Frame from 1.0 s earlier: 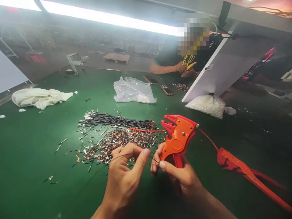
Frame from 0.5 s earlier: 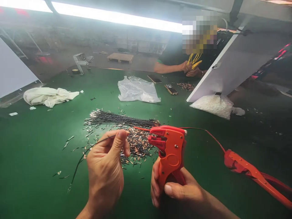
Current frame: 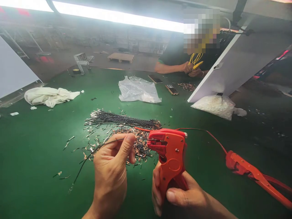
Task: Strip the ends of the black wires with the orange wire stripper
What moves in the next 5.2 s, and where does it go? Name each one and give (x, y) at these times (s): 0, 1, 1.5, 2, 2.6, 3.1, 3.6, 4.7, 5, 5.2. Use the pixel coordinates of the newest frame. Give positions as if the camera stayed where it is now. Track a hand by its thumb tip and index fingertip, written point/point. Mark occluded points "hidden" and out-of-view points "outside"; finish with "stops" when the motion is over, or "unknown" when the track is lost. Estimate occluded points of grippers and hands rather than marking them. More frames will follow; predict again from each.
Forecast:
orange wire stripper: (173, 164) (175, 168) hidden hidden (173, 166) (171, 168) (170, 168) (179, 160) (177, 164) (177, 165)
black wire: (99, 148) (91, 150) (101, 148) (99, 150) (92, 149) (97, 129) (105, 132) (145, 145) stops
left hand: (135, 136)/(133, 138) (136, 136)/(133, 143) (136, 135)/(135, 145) (135, 135)/(136, 145) (137, 136)/(135, 151) (135, 136)/(130, 152) (133, 135)/(128, 153) (142, 146)/(147, 144) (141, 146)/(147, 147) (142, 147)/(147, 150)
right hand: (171, 199)/(158, 186) (172, 196)/(162, 193) unknown

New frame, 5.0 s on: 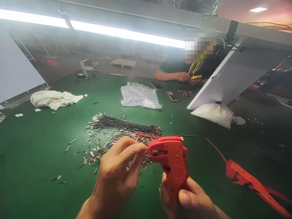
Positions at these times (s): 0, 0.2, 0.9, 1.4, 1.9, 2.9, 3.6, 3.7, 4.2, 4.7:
orange wire stripper: (177, 172) (177, 172) (175, 175) (176, 173) (175, 168) (174, 156) (160, 180) (165, 182) stops
left hand: (143, 152)/(149, 153) (144, 152)/(149, 155) (145, 155)/(148, 165) (144, 153)/(147, 163) (145, 153)/(149, 156) (137, 149)/(141, 150) (152, 164)/(155, 173) (156, 169)/(159, 176) (156, 170)/(158, 179) (157, 170)/(159, 182)
right hand: (180, 196)/(170, 198) (181, 196)/(165, 197) (177, 203)/(166, 204) (175, 196)/(170, 197) (179, 187)/(166, 192) (173, 164)/(172, 158) (162, 174)/(162, 156) (167, 164)/(163, 158) (164, 167)/(162, 171) (166, 165)/(163, 168)

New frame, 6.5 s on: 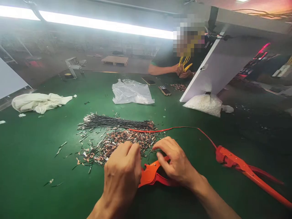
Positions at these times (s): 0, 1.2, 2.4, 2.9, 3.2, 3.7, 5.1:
orange wire stripper: (151, 174) (166, 147) (165, 151) (160, 145) (168, 138) (172, 140) (166, 138)
left hand: (136, 150)/(139, 153) (135, 150)/(140, 147) (144, 158)/(151, 159) (141, 156)/(146, 158) (140, 153)/(146, 152) (143, 156)/(148, 158) (141, 153)/(145, 142)
right hand: (160, 154)/(154, 152) (173, 167)/(154, 164) (171, 166)/(164, 183) (164, 148)/(159, 170) (165, 152)/(157, 153) (169, 160)/(157, 153) (171, 177)/(155, 150)

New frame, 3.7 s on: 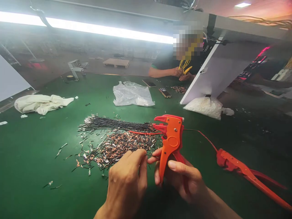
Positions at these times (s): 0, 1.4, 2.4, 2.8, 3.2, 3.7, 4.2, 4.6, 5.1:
orange wire stripper: (172, 142) (166, 141) (160, 156) (160, 158) (161, 162) (163, 161) (164, 158) (164, 158) (162, 154)
black wire: (149, 155) hidden (129, 139) (129, 141) (132, 143) (135, 145) (136, 144) (136, 143) (136, 141)
left hand: (143, 158)/(148, 161) (141, 155)/(145, 144) (122, 143)/(125, 143) (122, 144)/(126, 145) (126, 145)/(128, 146) (127, 144)/(131, 148) (128, 145)/(132, 148) (130, 145)/(135, 147) (130, 147)/(133, 150)
right hand: (169, 163)/(157, 155) (171, 180)/(155, 153) (172, 196)/(149, 174) (171, 193)/(150, 178) (167, 187)/(153, 184) (166, 180)/(155, 183) (167, 180)/(158, 185) (167, 179)/(158, 184) (170, 177)/(152, 175)

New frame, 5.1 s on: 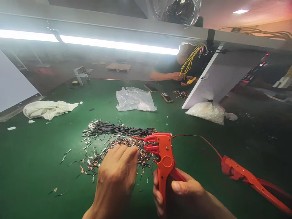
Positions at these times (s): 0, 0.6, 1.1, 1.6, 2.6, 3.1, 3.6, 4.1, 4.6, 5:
orange wire stripper: (167, 162) (165, 160) (165, 163) (167, 167) (166, 158) (167, 164) (166, 168) (168, 169) (169, 170) (170, 164)
black wire: (141, 148) (140, 148) (138, 149) (141, 151) (147, 155) (141, 149) stops
left hand: (135, 154)/(138, 157) (132, 152)/(137, 152) (132, 154)/(136, 154) (132, 153)/(138, 153) (141, 159)/(146, 161) (135, 154)/(138, 154) (133, 155)/(139, 153) (130, 157)/(139, 154) (133, 155)/(138, 153) (135, 153)/(139, 144)
right hand: (175, 186)/(157, 183) (174, 183)/(156, 182) (175, 187)/(156, 186) (175, 192)/(160, 194) (175, 181)/(158, 182) (175, 190)/(157, 187) (173, 197)/(157, 193) (170, 196)/(163, 197) (166, 189)/(166, 194) (168, 181)/(169, 191)

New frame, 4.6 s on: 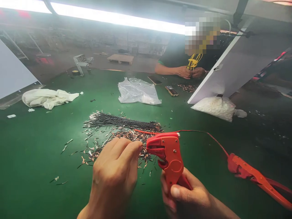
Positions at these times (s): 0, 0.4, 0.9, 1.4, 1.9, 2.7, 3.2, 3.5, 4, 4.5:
orange wire stripper: (175, 165) (176, 160) (182, 150) (184, 147) (180, 166) (177, 169) (177, 169) (182, 167) (178, 169) (178, 166)
black wire: (145, 145) (145, 145) (151, 153) (164, 160) (150, 147) (149, 150) (148, 149) (149, 153) (91, 150) (91, 147)
left hand: (136, 148)/(141, 147) (138, 146)/(143, 138) (142, 151)/(144, 155) (154, 162)/(158, 165) (140, 151)/(147, 153) (138, 151)/(146, 151) (139, 151)/(146, 152) (140, 152)/(146, 152) (141, 152)/(144, 155) (140, 154)/(146, 156)
right hand: (172, 186)/(170, 190) (174, 178)/(174, 187) (177, 173)/(165, 164) (177, 170)/(170, 158) (185, 201)/(165, 182) (182, 201)/(166, 184) (178, 198)/(172, 190) (179, 191)/(179, 191) (185, 198)/(168, 192) (182, 193)/(167, 187)

